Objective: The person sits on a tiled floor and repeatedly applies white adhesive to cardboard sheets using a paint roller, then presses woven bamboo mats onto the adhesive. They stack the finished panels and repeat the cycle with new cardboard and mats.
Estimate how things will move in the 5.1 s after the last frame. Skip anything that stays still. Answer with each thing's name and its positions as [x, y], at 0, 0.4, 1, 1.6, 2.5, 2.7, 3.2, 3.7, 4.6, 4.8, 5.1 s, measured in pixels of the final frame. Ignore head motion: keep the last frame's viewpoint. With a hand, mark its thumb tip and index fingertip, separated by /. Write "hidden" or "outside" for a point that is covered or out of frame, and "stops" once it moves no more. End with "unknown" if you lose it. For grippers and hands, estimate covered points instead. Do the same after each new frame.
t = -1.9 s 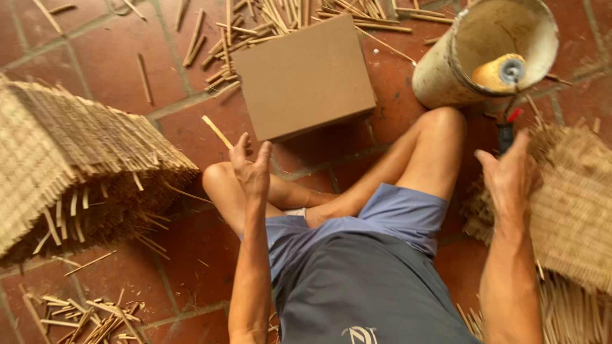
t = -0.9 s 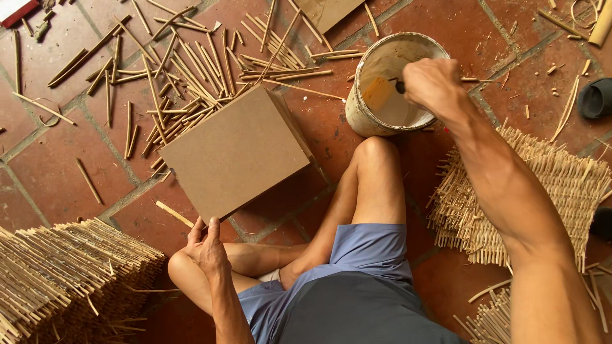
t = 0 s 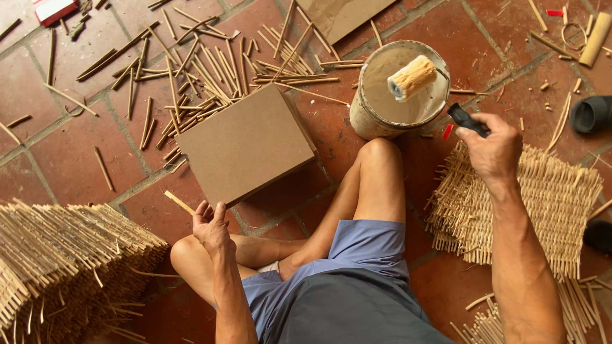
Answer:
paint roller with black handle: [438, 92] [437, 97] [418, 70] [249, 118] [307, 102] [281, 122] [308, 77] [230, 101] [198, 115] [229, 109] [322, 66]
left hand: [220, 203]/[206, 201] [222, 199]/[205, 202] [217, 186]/[205, 183] [220, 184]/[208, 185] [221, 185]/[210, 185] [220, 187]/[212, 186] [217, 189]/[205, 186] stops
right hand: [462, 130]/[471, 120] [465, 129]/[459, 126] [440, 116]/[439, 115] [279, 109]/[268, 99] [318, 100]/[312, 83] [296, 115]/[292, 101] [322, 71]/[319, 58] [245, 82]/[242, 71] [209, 99]/[211, 88] [241, 95]/[235, 83] [335, 55]/[331, 45]

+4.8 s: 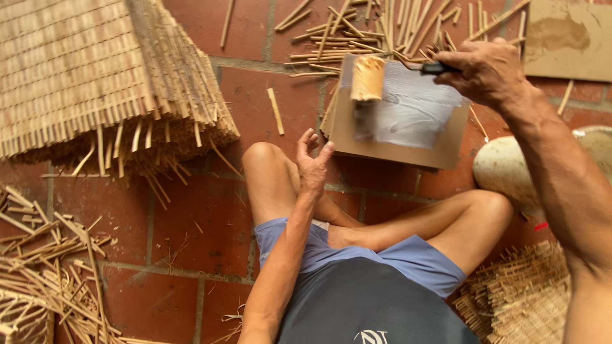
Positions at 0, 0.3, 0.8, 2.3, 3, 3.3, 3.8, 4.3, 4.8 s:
paint roller with black handle: [390, 73] [506, 101] [354, 84] [487, 151] [349, 134] [465, 156] [394, 121] [474, 117] [382, 77]
left hand: [332, 144]/[312, 129] [331, 145]/[311, 130] [324, 142]/[310, 132] [314, 165]/[327, 165] [322, 165]/[328, 163] stops
right hand: [435, 79]/[438, 63] [549, 111]/[554, 98] [401, 93]/[407, 79] [536, 169]/[545, 153] [393, 146]/[398, 132] [516, 173]/[527, 160] [434, 136]/[441, 119] [520, 132]/[527, 117] [424, 90]/[424, 72]

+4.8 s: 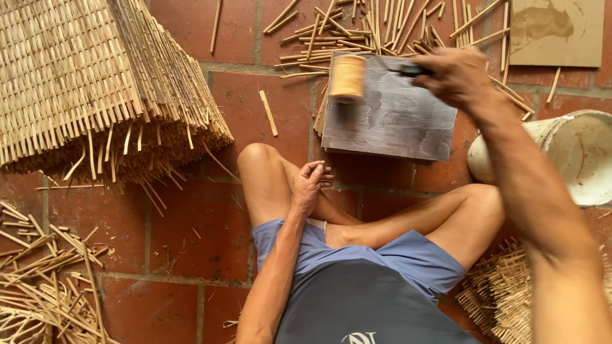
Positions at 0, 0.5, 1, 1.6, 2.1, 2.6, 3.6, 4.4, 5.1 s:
paint roller with black handle: [371, 72] [470, 76] [405, 72] [522, 130] [585, 198] [545, 226] stops
woven bamboo mat: [526, 306] [526, 306] [526, 306] [526, 306] [526, 306] [526, 306] outside outside [336, 170]
left hand: [321, 162]/[325, 158] [322, 163]/[326, 158] [320, 164]/[325, 159] [322, 167]/[327, 162] [323, 175]/[325, 178] [322, 188]/[322, 192] [493, 311]/[491, 291] [496, 316]/[499, 319] [264, 180]/[268, 174]
right hand: [412, 82]/[411, 65] [507, 89]/[513, 70] [447, 82]/[446, 69] [564, 151]/[565, 134] [548, 250]/[580, 237] outside outside outside [410, 199]/[416, 184]

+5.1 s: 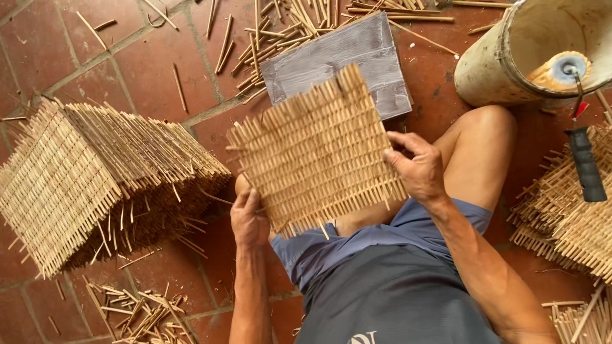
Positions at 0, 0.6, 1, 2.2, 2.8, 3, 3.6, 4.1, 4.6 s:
woven bamboo mat: [316, 155] [317, 80] [321, 82] [327, 89] [330, 90] [331, 86] [338, 79] [337, 109] [334, 117]
left hand: [254, 192]/[256, 186] [251, 109]/[253, 102] [254, 107]/[255, 101] [256, 112]/[255, 107] [263, 114]/[260, 110] [268, 111]/[263, 106] [274, 106]/[265, 98] [275, 134]/[271, 125] [273, 141]/[271, 139]
right hand: [387, 152]/[388, 135] [396, 81]/[397, 66] [403, 84]/[395, 70] [416, 87]/[390, 80] [400, 80]/[396, 76] [398, 69]/[398, 71] [405, 60]/[404, 59] [405, 96]/[407, 96] [409, 124]/[407, 128]

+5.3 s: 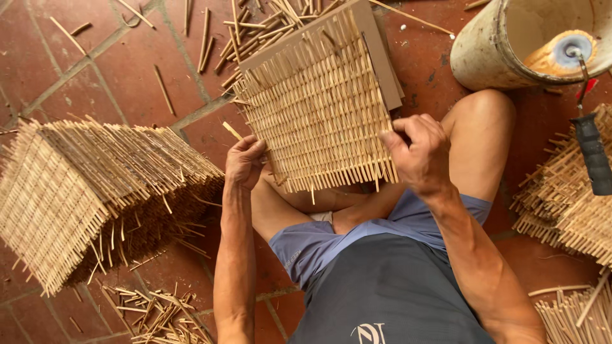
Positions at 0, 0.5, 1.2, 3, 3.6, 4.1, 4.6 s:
woven bamboo mat: [318, 111] [338, 128] [360, 123] [45, 192] [37, 192] [41, 186] [60, 177]
left hand: [260, 141]/[259, 136] [261, 161]/[259, 155] [270, 178]/[268, 168] outside [12, 228]/[9, 223] [16, 221]/[13, 219] unknown
right hand: [385, 132]/[395, 133] [420, 135]/[422, 135] [429, 135]/[432, 136] [90, 132]/[94, 137] [82, 144]/[95, 147] [86, 137]/[109, 139] [97, 124]/[102, 118]

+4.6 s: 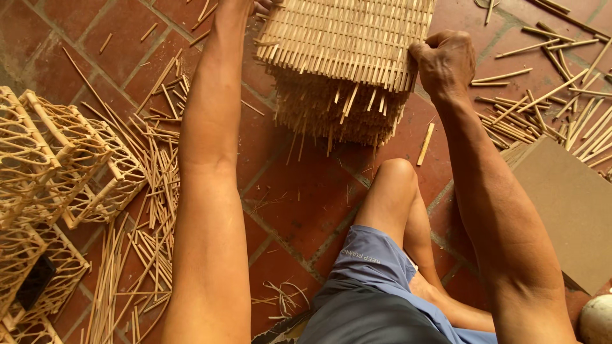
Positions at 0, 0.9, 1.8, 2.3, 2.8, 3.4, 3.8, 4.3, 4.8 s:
woven bamboo mat: [346, 29] [350, 20] [339, 48] stops
stack of brown cardboard sheets: [566, 210] [566, 210] [566, 210] [566, 210] [542, 230] [534, 229] [504, 238] [463, 245] [501, 250]
right hand: [416, 47]/[422, 50] [405, 38]/[398, 35] unknown

